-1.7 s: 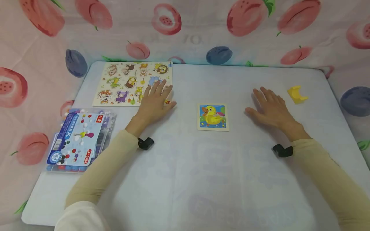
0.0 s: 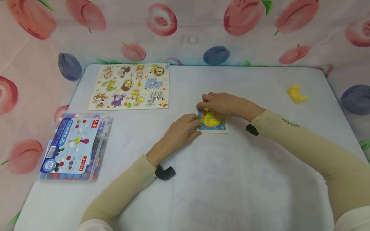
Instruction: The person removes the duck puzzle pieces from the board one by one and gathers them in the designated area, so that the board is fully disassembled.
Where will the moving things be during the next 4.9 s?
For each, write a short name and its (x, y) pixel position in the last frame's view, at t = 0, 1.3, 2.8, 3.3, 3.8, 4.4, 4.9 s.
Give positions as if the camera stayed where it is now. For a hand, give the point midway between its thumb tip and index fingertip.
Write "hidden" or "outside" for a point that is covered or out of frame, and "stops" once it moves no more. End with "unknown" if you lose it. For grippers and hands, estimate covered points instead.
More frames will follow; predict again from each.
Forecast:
left hand: (203, 129) (206, 126) (213, 121) (215, 120) stops
right hand: (206, 112) (205, 108) (201, 108) stops

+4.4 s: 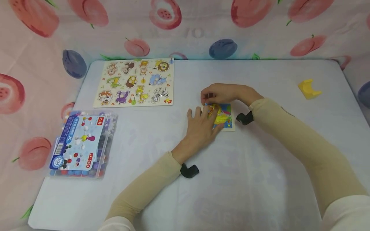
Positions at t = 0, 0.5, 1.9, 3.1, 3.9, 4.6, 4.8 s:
right hand: (205, 104) (206, 103) (212, 104) (208, 106) (209, 105) (212, 104) (214, 100)

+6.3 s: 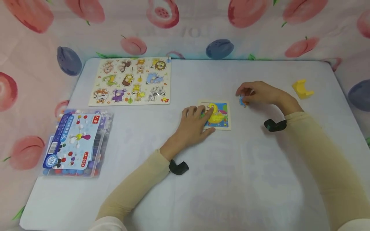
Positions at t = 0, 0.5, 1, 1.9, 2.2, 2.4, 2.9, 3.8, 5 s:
puzzle piece with yellow duck head: (213, 107) (213, 107) (213, 107) (211, 105) (211, 103) (211, 103) (211, 103) (250, 99) (259, 101)
left hand: (215, 119) (216, 124) (216, 121) (215, 120) (216, 118) (222, 116) (223, 116) (222, 118) (217, 118)
right hand: (240, 98) (241, 97) (213, 102) (209, 102) (210, 101) (210, 101) (210, 103) (249, 93) (253, 93)

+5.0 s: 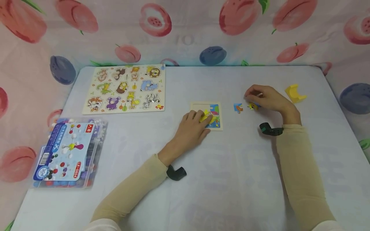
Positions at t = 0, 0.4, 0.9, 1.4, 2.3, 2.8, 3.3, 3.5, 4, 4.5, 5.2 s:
blue corner puzzle piece with green and pink patch: (214, 108) (214, 108) (214, 108) (215, 109) (215, 110) (215, 110) (216, 109) (216, 104) (249, 104) (267, 107) (270, 106)
right hand: (247, 98) (231, 99) (217, 106) (216, 106) (216, 108) (216, 108) (216, 106) (219, 100) (245, 100) (264, 103) (266, 103)

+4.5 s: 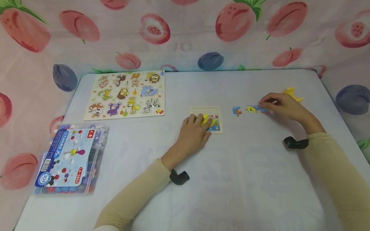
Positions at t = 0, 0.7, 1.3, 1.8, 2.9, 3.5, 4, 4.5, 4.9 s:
blue and yellow edge puzzle piece with duck chest: hidden (196, 119) (196, 119) (196, 119) (197, 119) (198, 119) (203, 116) (218, 116) (231, 120)
left hand: (212, 126) (211, 128) (210, 133) stops
right hand: (261, 105) (263, 105) (234, 110) (200, 115) (201, 115) (201, 116) (207, 112) (222, 112) (234, 117)

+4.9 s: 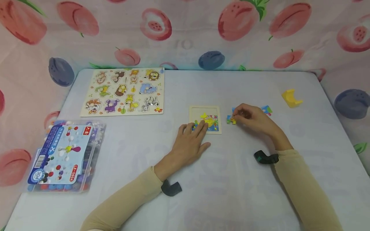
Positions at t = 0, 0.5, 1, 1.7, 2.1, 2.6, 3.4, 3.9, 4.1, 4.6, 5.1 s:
blue and yellow edge puzzle piece with duck chest: (231, 120) (239, 122) (238, 122) (238, 122) (238, 122) (238, 122) (238, 122) (238, 122) (238, 122) (238, 122) hidden
yellow puzzle piece with duck body: (205, 119) (205, 119) (205, 119) (205, 119) (206, 119) (211, 117) (245, 120) (255, 123) (254, 123) (254, 123) hidden
right hand: (234, 117) (241, 119) (235, 119) (207, 115) (208, 114) (214, 110) (248, 113) (253, 116) (253, 116) (240, 113) (219, 121)

